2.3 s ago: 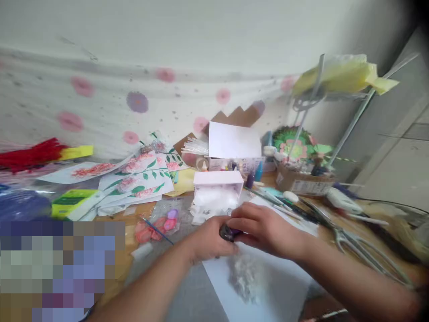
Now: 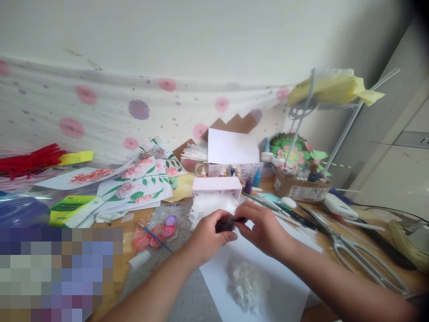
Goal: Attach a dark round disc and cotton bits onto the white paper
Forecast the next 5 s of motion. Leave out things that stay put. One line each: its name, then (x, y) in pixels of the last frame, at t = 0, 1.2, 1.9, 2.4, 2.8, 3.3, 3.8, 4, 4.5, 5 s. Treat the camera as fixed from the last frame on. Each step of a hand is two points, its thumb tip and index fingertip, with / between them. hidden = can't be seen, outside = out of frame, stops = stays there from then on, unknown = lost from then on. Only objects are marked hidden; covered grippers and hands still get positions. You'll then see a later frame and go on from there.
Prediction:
dark purple clay lump: (241, 220) hidden hidden hidden (246, 233) (255, 230) (253, 231) (255, 227) (259, 219) hidden
left hand: (237, 236)/(235, 222) (234, 221)/(230, 215) (229, 217)/(226, 212) (233, 223)/(230, 214) (224, 214)/(227, 209) (233, 224)/(234, 217) (229, 220)/(232, 221) (228, 218)/(231, 221) (229, 215)/(229, 216) (230, 218)/(226, 228)
right hand: (240, 223)/(236, 224) (239, 213)/(236, 211) (242, 211)/(233, 209) (244, 212)/(238, 206) (233, 245)/(222, 213) (244, 225)/(239, 230) (237, 241)/(227, 209) (234, 246)/(223, 213) (239, 219)/(239, 217) (223, 232)/(225, 239)

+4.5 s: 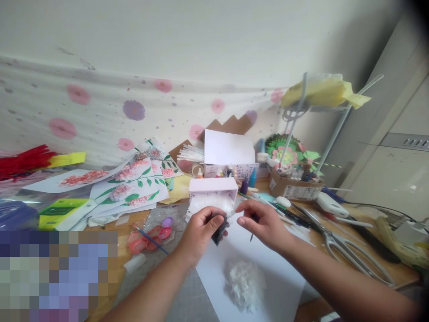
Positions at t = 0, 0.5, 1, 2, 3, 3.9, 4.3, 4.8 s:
black clay in plastic wrapper: (219, 229) (217, 233) (269, 190) (268, 197) stops
dark purple clay lump: (255, 219) hidden hidden (226, 218) stops
left hand: (225, 216)/(226, 217) (226, 219)/(223, 228) (212, 204)/(211, 203) (230, 222)/(233, 215) (227, 218)/(230, 206) (221, 212)/(227, 216) (223, 216)/(224, 216) (224, 216)/(227, 216)
right hand: (235, 220)/(235, 217) (220, 233)/(222, 240) (269, 186)/(270, 193) (229, 223)/(222, 219) (228, 224)/(224, 213) (233, 218)/(225, 213) (228, 227)/(223, 211) (231, 223)/(222, 211)

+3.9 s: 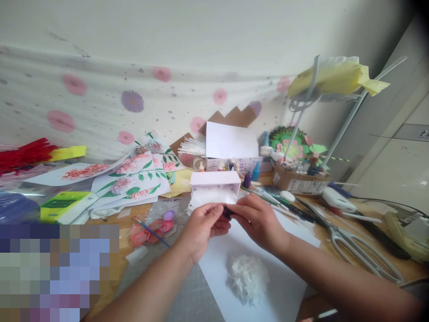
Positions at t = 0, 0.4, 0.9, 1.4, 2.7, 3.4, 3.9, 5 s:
left hand: (224, 206)/(230, 209) (225, 210)/(227, 210) (226, 209)/(229, 210) (226, 207)/(230, 211) (228, 213)/(231, 207) (230, 215)/(228, 215) (233, 217)/(227, 217) (228, 217)/(226, 214)
right hand: (236, 212)/(227, 207) (230, 221)/(225, 205) (233, 217)/(224, 205) (232, 217)/(226, 206) (232, 220)/(224, 205) (230, 225)/(225, 212) (229, 227)/(223, 217) (244, 212)/(241, 213)

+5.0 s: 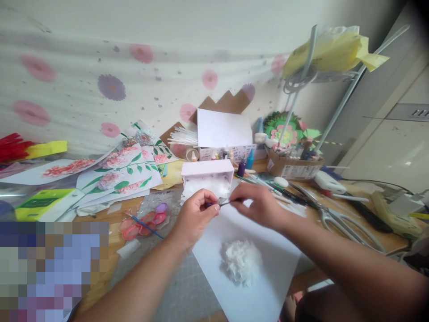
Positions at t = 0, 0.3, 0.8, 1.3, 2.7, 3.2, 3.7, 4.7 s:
dark purple clay lump: (223, 203) (218, 206) (208, 210) (223, 201) (225, 207) hidden hidden hidden
left hand: (220, 205)/(217, 202) (218, 200)/(221, 204) (209, 191)/(213, 209) (218, 199)/(224, 204) (223, 204)/(225, 212) (212, 202)/(216, 198) (215, 200)/(218, 207) (236, 235)/(231, 216)
right hand: (236, 200)/(233, 201) (279, 167)/(274, 164) (261, 182)/(254, 177) (224, 205)/(213, 196) (226, 208)/(220, 211) (278, 175)/(273, 178) (269, 180)/(269, 179) (236, 209)/(241, 213)

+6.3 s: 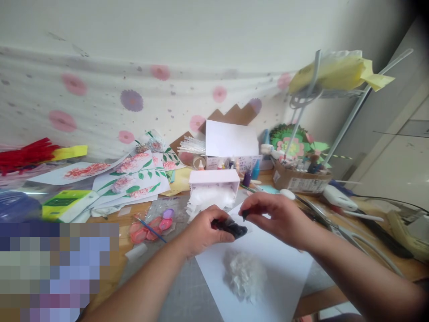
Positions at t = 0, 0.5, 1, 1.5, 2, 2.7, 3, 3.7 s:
black clay in plastic wrapper: (229, 227) (229, 227) (228, 224) (226, 218) (223, 216) (271, 183) (274, 186) (274, 186)
dark purple clay lump: (245, 215) (241, 214) (242, 216) hidden hidden (211, 214) (217, 212) (235, 225)
left hand: (236, 240)/(233, 225) (236, 240)/(233, 225) (235, 236)/(232, 222) (234, 229)/(230, 218) (232, 223)/(223, 222) (214, 225)/(223, 212) (224, 215)/(224, 207) (240, 224)/(238, 209)
right hand: (250, 218)/(243, 215) (249, 219)/(244, 218) (248, 217)/(242, 216) (246, 218)/(237, 213) (237, 218)/(233, 216) (274, 179)/(278, 176) (281, 182)/(284, 178) (238, 241)/(229, 220)

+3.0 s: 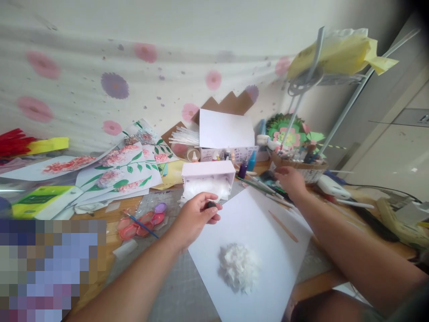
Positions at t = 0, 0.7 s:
dark purple clay lump: (210, 206) (229, 219)
left hand: (218, 209)/(218, 201) (235, 218)/(233, 202)
right hand: (276, 174)/(279, 170) (233, 235)/(223, 214)

